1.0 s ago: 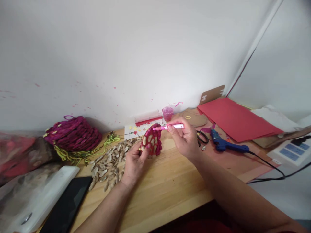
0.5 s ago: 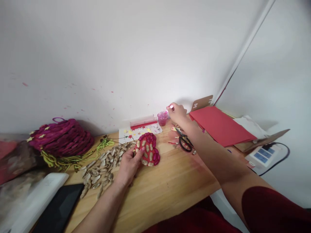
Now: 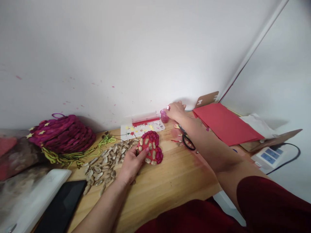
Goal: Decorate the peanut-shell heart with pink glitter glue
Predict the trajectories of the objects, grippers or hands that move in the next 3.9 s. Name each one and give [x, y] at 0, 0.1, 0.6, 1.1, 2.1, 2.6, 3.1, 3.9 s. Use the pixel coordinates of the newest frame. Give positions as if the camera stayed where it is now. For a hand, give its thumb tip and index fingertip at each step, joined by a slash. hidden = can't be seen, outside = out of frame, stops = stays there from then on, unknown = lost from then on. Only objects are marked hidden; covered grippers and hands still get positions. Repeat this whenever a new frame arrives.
pink and white glue pen: [167, 109] [167, 109] [163, 129] [155, 139] [153, 141] [155, 141] [157, 136] [160, 136]
left hand: [151, 147]/[151, 147] [150, 147]/[150, 149] [151, 147]/[150, 148] [150, 147]/[150, 150] stops
right hand: [165, 110]/[168, 111] [166, 110]/[168, 111] [163, 126]/[162, 126] [154, 139]/[153, 139] [152, 141]/[150, 143] [152, 141]/[151, 143] [156, 135]/[156, 137] [159, 135]/[158, 135]

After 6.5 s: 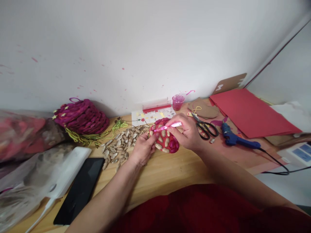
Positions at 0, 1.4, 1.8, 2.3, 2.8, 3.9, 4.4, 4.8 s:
pink and white glue pen: [168, 127] [170, 123] stops
right hand: [168, 125]/[168, 126] [170, 122]/[170, 123] [170, 122]/[169, 123] [170, 122]/[170, 122] [171, 121]/[170, 122] [172, 121]/[172, 121] [172, 122]/[172, 122] [170, 125]/[169, 125]

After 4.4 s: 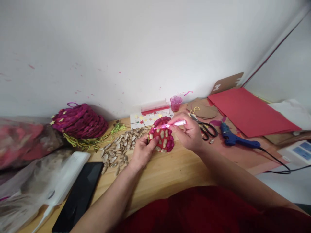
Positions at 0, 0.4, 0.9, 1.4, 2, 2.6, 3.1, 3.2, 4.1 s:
magenta peanut-shell heart: [162, 135] [161, 134] [161, 134] [162, 134] [160, 132] stops
pink and white glue pen: [171, 125] [170, 127] [172, 124] [169, 127] [168, 124] [161, 124] [164, 118] stops
right hand: [170, 124]/[169, 125] [168, 128]/[167, 127] [171, 125]/[169, 125] [168, 126]/[168, 127] [164, 125]/[164, 127] [159, 123]/[159, 125] [163, 117]/[162, 118] stops

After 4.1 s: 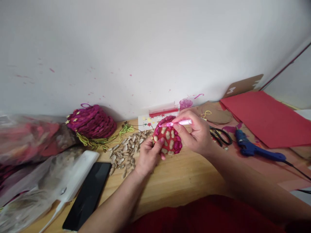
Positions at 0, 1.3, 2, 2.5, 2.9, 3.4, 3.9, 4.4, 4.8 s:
magenta peanut-shell heart: [168, 136] [167, 135] [169, 137] [168, 137] [168, 137] [168, 137] [169, 138] [170, 139] [171, 141]
pink and white glue pen: [176, 124] [171, 130] [174, 124] [173, 128] [173, 128] [174, 124] [173, 125] [176, 124] [176, 124]
right hand: [175, 124]/[174, 125] [170, 130]/[169, 131] [172, 125]/[171, 125] [172, 128]/[170, 129] [171, 128]/[169, 129] [172, 125]/[172, 126] [173, 125]/[172, 126] [172, 123]/[172, 124] [173, 123]/[174, 124]

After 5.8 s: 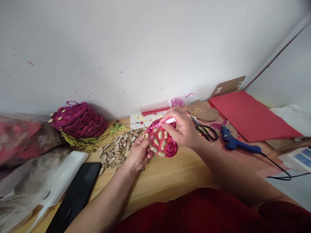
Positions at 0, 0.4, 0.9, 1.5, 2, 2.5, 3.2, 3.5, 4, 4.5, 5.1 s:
pink and white glue pen: [164, 123] [165, 120] [165, 122] [162, 126] [184, 93] [180, 98] [184, 101] [171, 122] [168, 126] [167, 128] [167, 129]
left hand: [158, 136]/[150, 143] [157, 135]/[150, 142] [157, 135]/[150, 142] [157, 134]/[151, 141] [161, 137]/[157, 141] [162, 140]/[157, 142] [159, 138]/[155, 141] [157, 138]/[155, 139] [157, 139]/[154, 143] stops
right hand: [163, 123]/[163, 124] [164, 120]/[164, 122] [162, 122]/[162, 123] [160, 126]/[159, 127] [183, 91]/[181, 94] [175, 99]/[177, 101] [185, 94]/[182, 100] [168, 120]/[168, 120] [166, 126]/[166, 127] [164, 128]/[163, 129] [164, 129]/[163, 131]

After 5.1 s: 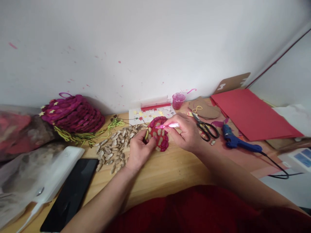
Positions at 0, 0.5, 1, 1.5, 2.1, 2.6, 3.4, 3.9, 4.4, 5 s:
pink and white glue pen: [168, 126] [167, 127] [171, 123] [172, 124] [176, 121] [176, 119] [175, 121] [176, 119] [172, 122] [168, 127]
left hand: [157, 137]/[154, 139] [156, 136]/[153, 140] [157, 137]/[153, 141] [157, 137]/[152, 143] [158, 138]/[157, 141] [161, 137]/[160, 135] [159, 137]/[158, 134] stops
right hand: [165, 126]/[164, 128] [164, 127]/[164, 129] [168, 124]/[167, 125] [169, 124]/[169, 126] [173, 120]/[174, 122] [174, 118]/[175, 120] [172, 120]/[173, 122] [173, 119]/[173, 120] [171, 122]/[170, 123] [167, 127]/[166, 128]

